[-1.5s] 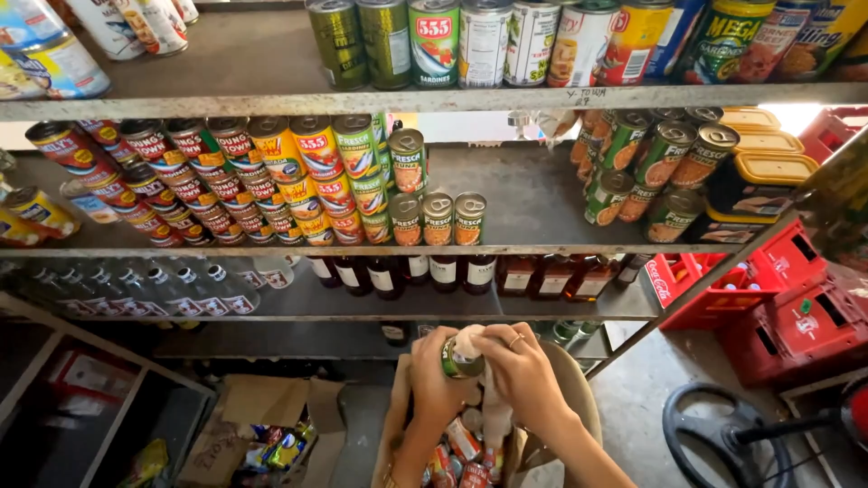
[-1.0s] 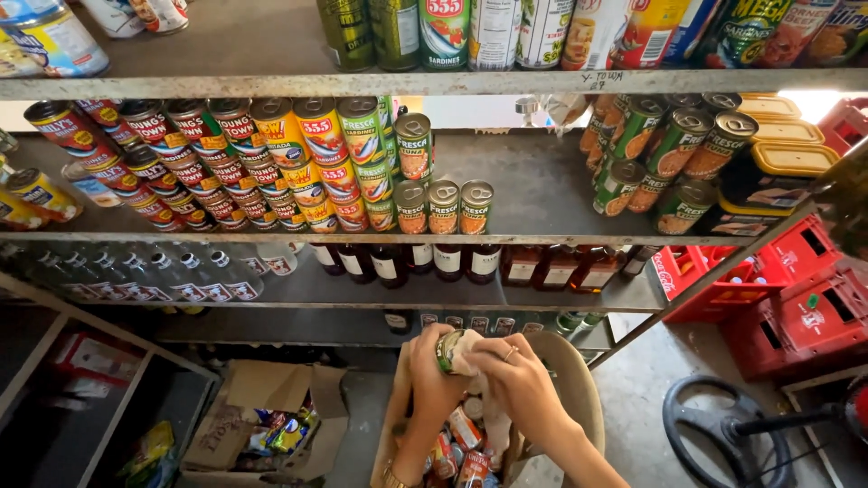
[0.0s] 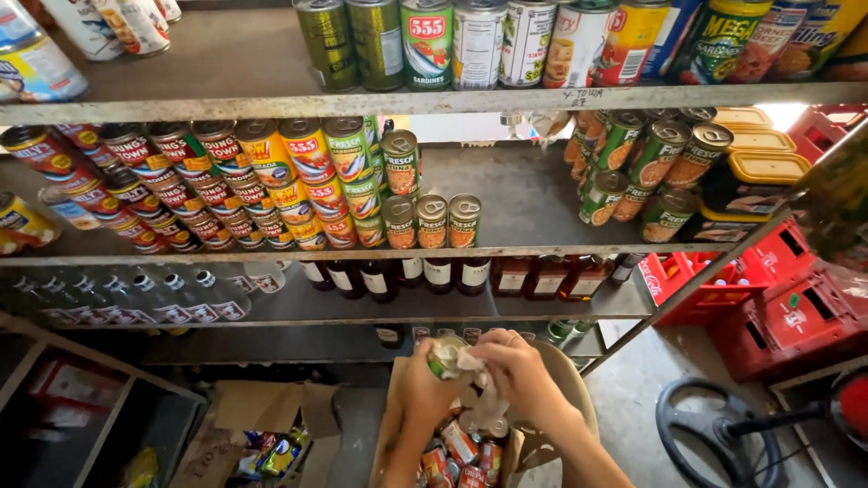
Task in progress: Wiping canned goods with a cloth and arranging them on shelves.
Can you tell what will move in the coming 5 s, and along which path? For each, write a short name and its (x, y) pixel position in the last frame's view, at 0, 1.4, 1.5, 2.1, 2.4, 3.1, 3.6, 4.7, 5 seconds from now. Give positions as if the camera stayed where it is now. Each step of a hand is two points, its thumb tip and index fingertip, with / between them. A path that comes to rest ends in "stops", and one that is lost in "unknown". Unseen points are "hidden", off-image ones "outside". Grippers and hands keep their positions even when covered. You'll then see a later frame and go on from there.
green Fresca tuna can: (448, 359) (454, 341) (447, 339) (435, 343) (427, 346) (448, 352) (460, 360) (463, 353) (459, 344)
beige wiping cloth: (486, 390) (486, 350) (488, 365) (408, 338) (456, 375) (470, 370) (480, 371) (485, 365) (515, 333)
left hand: (474, 368)/(448, 345) (432, 319)/(466, 323) (420, 316)/(453, 321) (412, 334)/(425, 316) (420, 326)/(414, 316) (420, 334)/(440, 330) (442, 339)/(461, 345) (440, 334)/(462, 340) (436, 325)/(450, 325)
right hand: (497, 364)/(473, 348) (490, 363)/(470, 352) (480, 381)/(464, 369) (426, 367)/(410, 331) (447, 334)/(435, 317) (479, 335)/(470, 306) (493, 315)/(465, 311) (492, 310)/(482, 323) (555, 318)/(535, 303)

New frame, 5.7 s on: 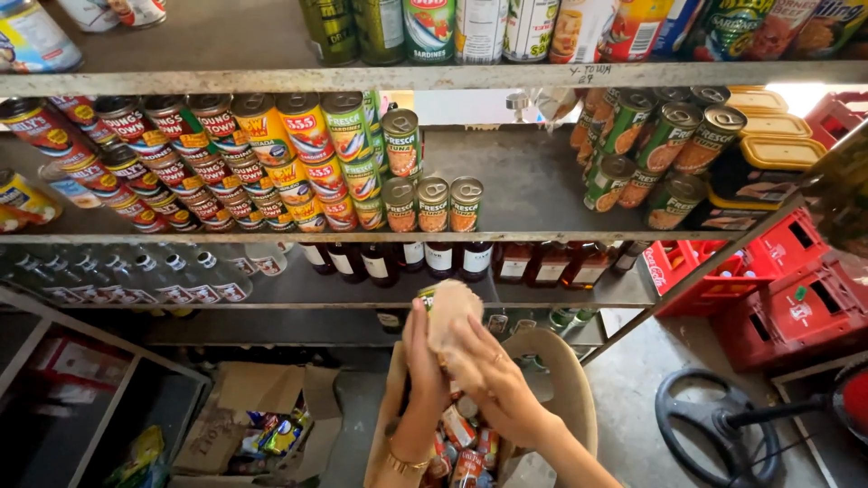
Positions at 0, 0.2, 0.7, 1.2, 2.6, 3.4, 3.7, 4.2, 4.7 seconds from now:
green Fresca tuna can: (435, 320) (448, 342) (443, 329) (440, 316) (450, 344) (447, 297) (463, 255) (467, 164) (461, 158)
beige wiping cloth: (456, 325) (459, 302) (438, 319) (462, 336) (472, 359) (490, 380) (480, 320) (494, 262) (493, 260)
left hand: (412, 307)/(438, 305) (422, 311)/(445, 307) (413, 323)/(427, 311) (427, 312)/(443, 311) (478, 349)/(451, 314) (439, 280)/(441, 268) (460, 273)/(441, 236) (467, 187)/(445, 157) (462, 182)/(447, 156)
right hand: (477, 373)/(464, 348) (463, 351)/(458, 303) (453, 373)/(430, 329) (473, 339)/(469, 303) (482, 338)/(462, 325) (465, 342)/(464, 309) (462, 291)/(466, 266) (489, 211)/(491, 171) (487, 215)/(483, 169)

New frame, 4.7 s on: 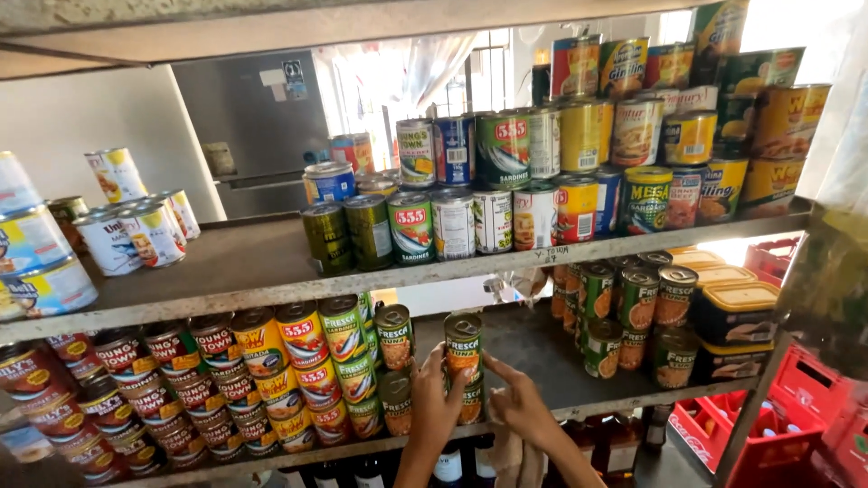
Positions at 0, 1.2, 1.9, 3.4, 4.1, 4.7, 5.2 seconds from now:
beige wiping cloth: (513, 450) (519, 466) (640, 453) outside outside outside outside
green Fresca tuna can: (601, 348) (601, 348) (602, 340) (469, 479) outside outside outside
left hand: (467, 366)/(449, 344) (480, 378)/(455, 356) (605, 377)/(602, 365) (494, 487)/(473, 439) outside/(442, 471) outside outside
right hand: (497, 399)/(484, 352) (493, 397)/(497, 355) (640, 380)/(633, 359) (486, 471)/(467, 451) outside outside outside

